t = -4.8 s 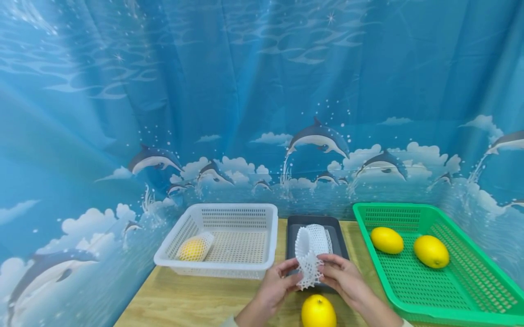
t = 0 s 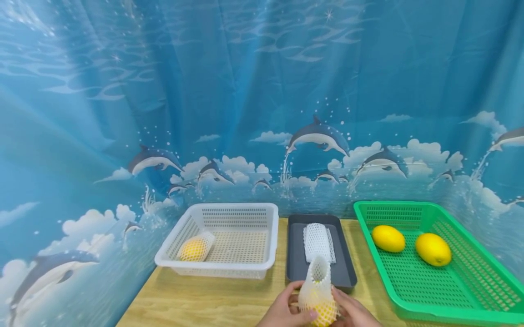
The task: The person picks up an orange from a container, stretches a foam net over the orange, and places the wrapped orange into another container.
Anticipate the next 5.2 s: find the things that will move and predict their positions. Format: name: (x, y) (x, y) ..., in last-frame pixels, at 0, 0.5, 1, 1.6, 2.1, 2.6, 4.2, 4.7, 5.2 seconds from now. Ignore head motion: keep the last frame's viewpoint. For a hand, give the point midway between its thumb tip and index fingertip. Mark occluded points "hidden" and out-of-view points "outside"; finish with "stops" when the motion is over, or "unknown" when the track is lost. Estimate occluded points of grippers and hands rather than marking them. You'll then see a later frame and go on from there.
yellow citrus fruit: (320, 310) (316, 304) (314, 303) (316, 298) (315, 295) (311, 294) (317, 298) (317, 296) (314, 292)
left hand: (311, 296) (300, 282) (302, 281) (303, 282) (300, 279) (299, 278) (303, 283) (302, 278) (309, 289)
right hand: (323, 292) (320, 287) (323, 287) (324, 281) (320, 283) (319, 283) unknown

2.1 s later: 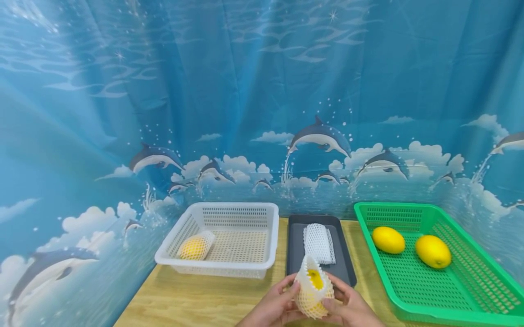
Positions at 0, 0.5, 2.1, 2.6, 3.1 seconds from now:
left hand: (300, 279) (299, 278) (303, 283) (302, 278) (309, 289)

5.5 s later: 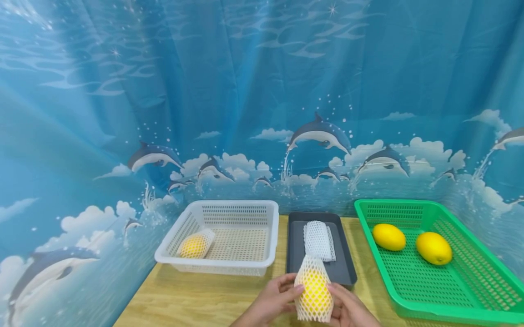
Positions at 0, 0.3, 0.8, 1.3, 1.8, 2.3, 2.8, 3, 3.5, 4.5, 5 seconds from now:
white foam net sleeve: (314, 290) (312, 290) (311, 292) (309, 289) (306, 287) (301, 279) (277, 260) (262, 248) (231, 230) (210, 227) (206, 225)
yellow citrus fruit: (314, 292) (312, 292) (311, 294) (309, 291) (306, 289) (301, 281) (278, 260) (263, 248) (233, 230) (211, 228) (207, 229)
left hand: (302, 283) (302, 285) (301, 288) (300, 285) (298, 282) (292, 274) (270, 257) (253, 245) (222, 227) (205, 223) (201, 223)
right hand: (321, 286) (323, 285) (321, 286) (319, 284) (317, 281) (315, 273) (307, 258) (298, 254) (280, 252) (262, 255) (262, 256)

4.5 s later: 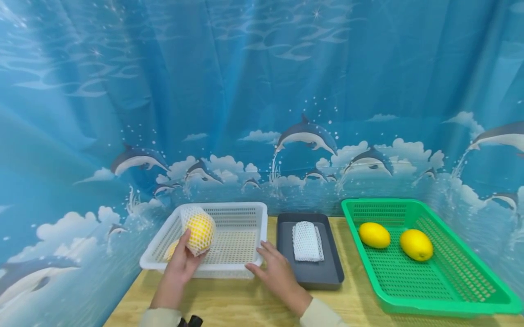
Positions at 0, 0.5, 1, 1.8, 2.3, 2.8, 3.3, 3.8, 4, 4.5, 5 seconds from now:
white foam net sleeve: (197, 230) (194, 229) (205, 229) (212, 239) (214, 242) (215, 244) (215, 245) (217, 245) (218, 246) stops
yellow citrus fruit: (199, 232) (195, 232) (204, 233) (210, 242) (212, 245) (214, 246) (215, 245) (216, 245) (218, 246) stops
left hand: (193, 227) (188, 226) (202, 231) (208, 240) (210, 248) (210, 247) (210, 247) (212, 246) (213, 246) (215, 238) (216, 231)

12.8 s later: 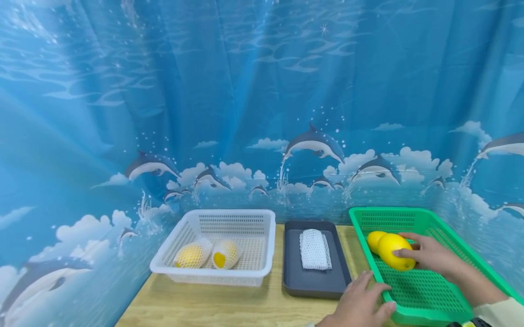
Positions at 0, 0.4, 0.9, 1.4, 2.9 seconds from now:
yellow citrus fruit: (396, 252) (389, 257) (369, 265) (349, 277) (323, 291)
left hand: (392, 295) (370, 261) (352, 248) (343, 257) (314, 269)
right hand: (398, 243) (391, 247) (370, 257) (349, 265) (322, 285)

